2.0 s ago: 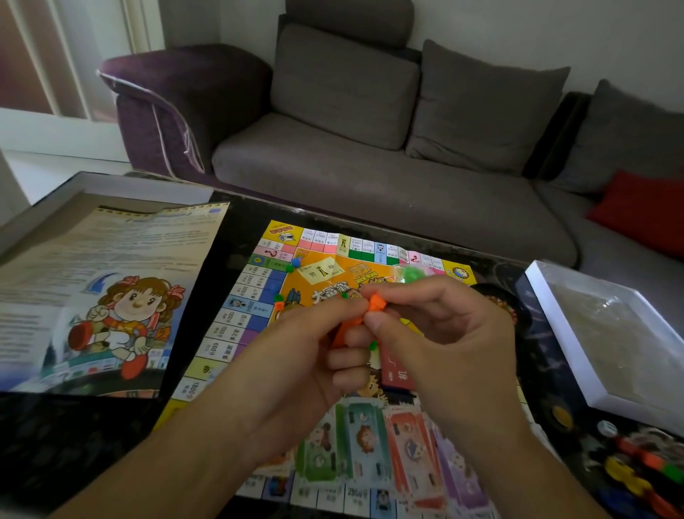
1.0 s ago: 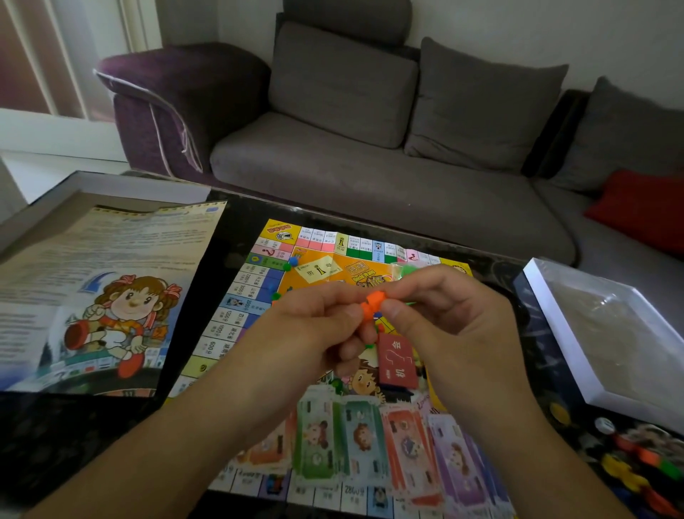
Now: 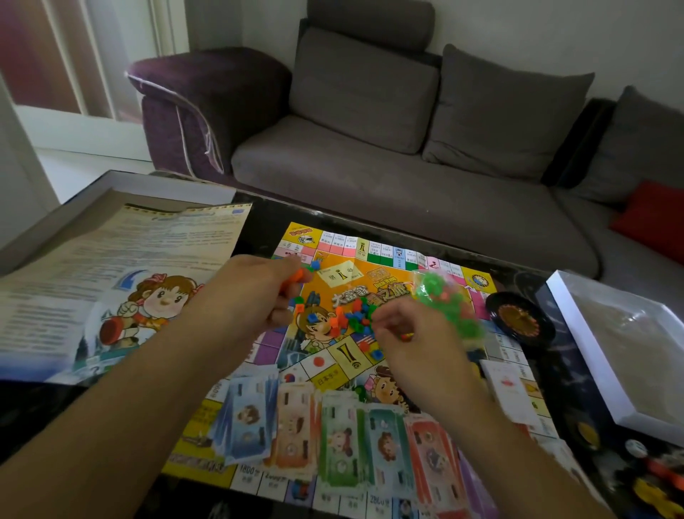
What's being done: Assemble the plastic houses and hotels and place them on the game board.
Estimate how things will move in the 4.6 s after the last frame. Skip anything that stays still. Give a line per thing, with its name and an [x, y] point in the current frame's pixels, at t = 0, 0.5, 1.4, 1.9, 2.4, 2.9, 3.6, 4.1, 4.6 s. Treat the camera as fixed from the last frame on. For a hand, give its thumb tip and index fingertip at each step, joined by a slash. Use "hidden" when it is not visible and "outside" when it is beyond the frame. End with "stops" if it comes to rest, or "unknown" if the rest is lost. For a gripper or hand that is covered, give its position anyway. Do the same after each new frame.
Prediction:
stack of orange plastic houses: [294, 279] [287, 264] [356, 305] [368, 345] [364, 351] [363, 350] [393, 316] [398, 326] [341, 294]
small orange plastic house: hidden hidden [390, 302] [410, 313] [406, 313] [407, 309] [418, 311] [411, 319] hidden
left hand: [299, 263]/[311, 284] [293, 252]/[306, 265] [385, 309]/[381, 333] [413, 312]/[421, 329] [416, 315]/[400, 335] [413, 312]/[399, 330] [401, 315]/[429, 320] [397, 327]/[414, 355] [387, 286]/[386, 325]
right hand: [379, 325]/[367, 318] [338, 315]/[329, 317] [386, 318]/[381, 298] [413, 322]/[401, 298] [404, 324]/[399, 287] [408, 317]/[386, 308] [420, 314]/[410, 301] [414, 323]/[398, 311] [372, 332]/[353, 300]

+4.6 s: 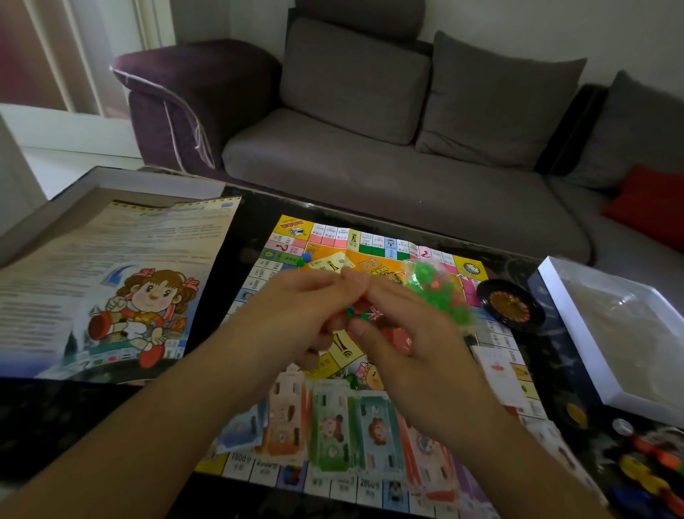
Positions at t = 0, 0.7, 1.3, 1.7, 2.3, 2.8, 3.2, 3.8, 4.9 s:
stack of orange plastic houses: [314, 278] [248, 246] [368, 304] [415, 315] [399, 313] [390, 313] [354, 300] [252, 300] [238, 314]
small orange plastic house: hidden hidden [401, 298] [399, 304] [391, 302] [380, 301] hidden hidden hidden
left hand: [369, 273]/[370, 311] [271, 234]/[280, 250] [363, 306]/[376, 331] [392, 319]/[395, 353] [382, 309]/[401, 328] [371, 307]/[390, 328] [343, 285]/[346, 314] [244, 307]/[236, 308] [337, 325]/[343, 325]
right hand: [356, 319]/[336, 288] [283, 297]/[290, 288] [403, 304]/[403, 293] [411, 315]/[410, 305] [400, 310]/[400, 300] [390, 318]/[386, 301] [374, 336]/[367, 295] [402, 336]/[388, 319] [382, 330]/[374, 326]

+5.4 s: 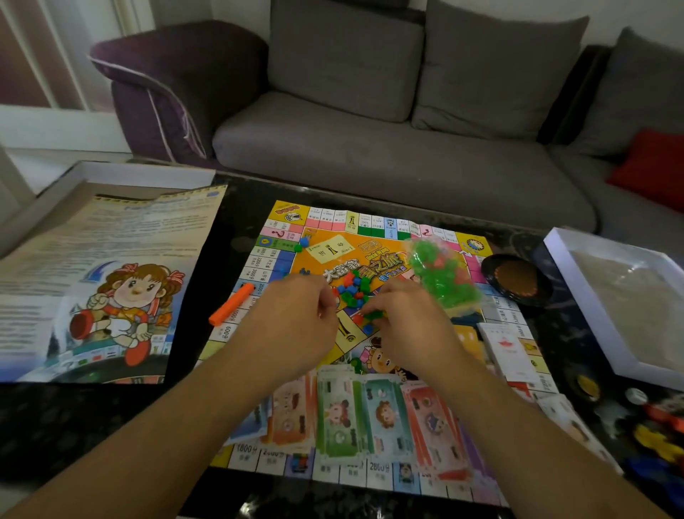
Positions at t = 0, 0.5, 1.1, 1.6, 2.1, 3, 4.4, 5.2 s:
stack of green plastic houses: hidden hidden [369, 291] [375, 292] [372, 305] hidden [370, 321] [369, 304]
small green plastic house: [373, 315] [371, 302] [378, 297] [378, 290] [377, 305] hidden hidden hidden
small green plastic house: hidden hidden hidden hidden hidden hidden [380, 316] [381, 300]
left hand: [330, 300]/[336, 303] [359, 296]/[364, 296] [364, 294]/[374, 286] [371, 296]/[378, 292] [367, 310]/[377, 295] [311, 264]/[310, 268] [362, 325]/[377, 318] [358, 312]/[374, 306]
right hand: [380, 319]/[358, 306] [370, 306]/[360, 302] [385, 303]/[376, 292] [389, 293]/[378, 269] [386, 304]/[370, 281] [390, 279]/[363, 265] [370, 330]/[369, 311] [386, 309]/[384, 290]

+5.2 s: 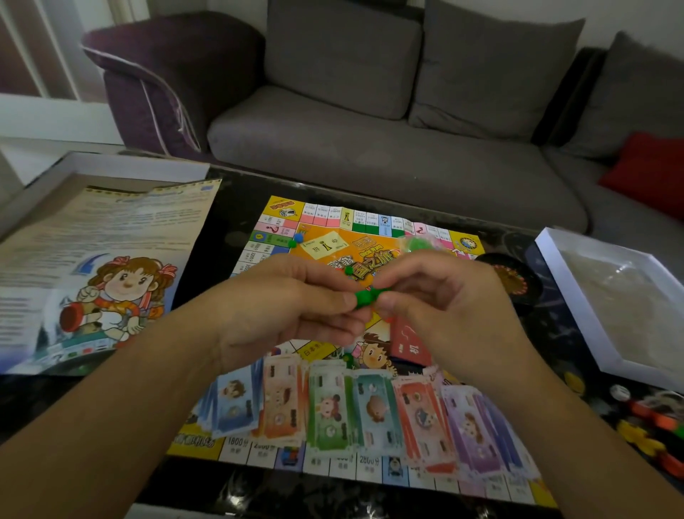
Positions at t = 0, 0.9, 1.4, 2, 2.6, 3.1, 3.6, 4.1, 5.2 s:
stack of green plastic houses: [362, 299] [364, 289] [359, 289] [282, 267] [286, 272] [311, 278] [339, 285] [372, 293] hidden
small green plastic house: hidden hidden hidden [350, 268] [355, 273] [360, 277] [381, 291] [398, 270] [382, 281]
left hand: [352, 306]/[367, 301] [356, 288]/[371, 290] [354, 288]/[371, 292] [298, 248]/[307, 249] [305, 254]/[315, 260] [328, 277]/[328, 286] [376, 292]/[359, 305] [375, 288]/[385, 303] [381, 283]/[378, 299]
right hand: [379, 304]/[377, 284] [385, 288]/[384, 276] [375, 290]/[380, 278] [367, 277]/[340, 263] [361, 298]/[354, 292] [358, 282]/[355, 271] [372, 301]/[372, 287] [401, 275]/[390, 267] [379, 290]/[374, 272]

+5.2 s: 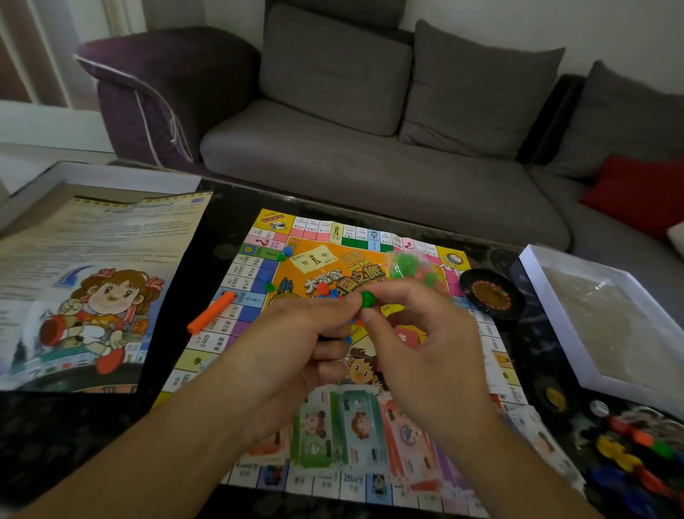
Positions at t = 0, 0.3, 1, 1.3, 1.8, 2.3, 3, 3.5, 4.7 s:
stack of green plastic houses: hidden hidden [366, 306] [360, 305] [349, 304] [338, 302] [348, 308] [356, 316] hidden
left hand: [366, 302]/[364, 318] [369, 301]/[365, 317] [371, 309]/[354, 327] [373, 300]/[393, 318] [376, 306]/[374, 314] [379, 309]/[379, 323] [362, 313]/[386, 320] [361, 322]/[382, 260] [273, 260]/[265, 277]
right hand: [365, 308]/[360, 291] [366, 309]/[364, 298] [379, 310]/[366, 302] [365, 314]/[368, 288] [377, 311]/[365, 293] [373, 310]/[358, 291] [373, 311]/[374, 293] [367, 317]/[371, 307] [327, 322]/[326, 305]

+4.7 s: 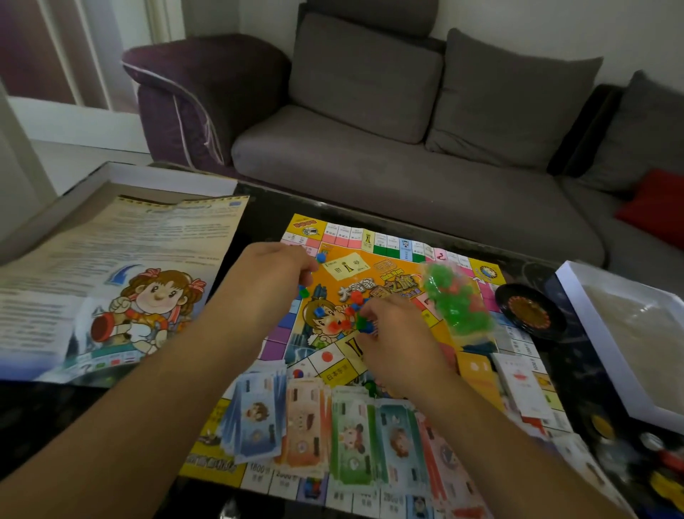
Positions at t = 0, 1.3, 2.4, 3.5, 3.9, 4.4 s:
stack of green plastic houses: hidden [352, 353] [362, 329] [404, 322] [407, 326] [397, 320]
small green plastic house: hidden [415, 325] [409, 341] [421, 310] [421, 314] [408, 313]
left hand: [313, 268]/[307, 285] [396, 328]/[402, 334] [410, 350]/[407, 353] [418, 338]/[415, 355] [418, 345]/[426, 360] [411, 337]/[419, 349]
right hand: [361, 332]/[360, 314] [415, 335]/[415, 319] [415, 342]/[395, 331] [427, 325]/[420, 302] [424, 330]/[420, 307] [426, 327]/[413, 309]

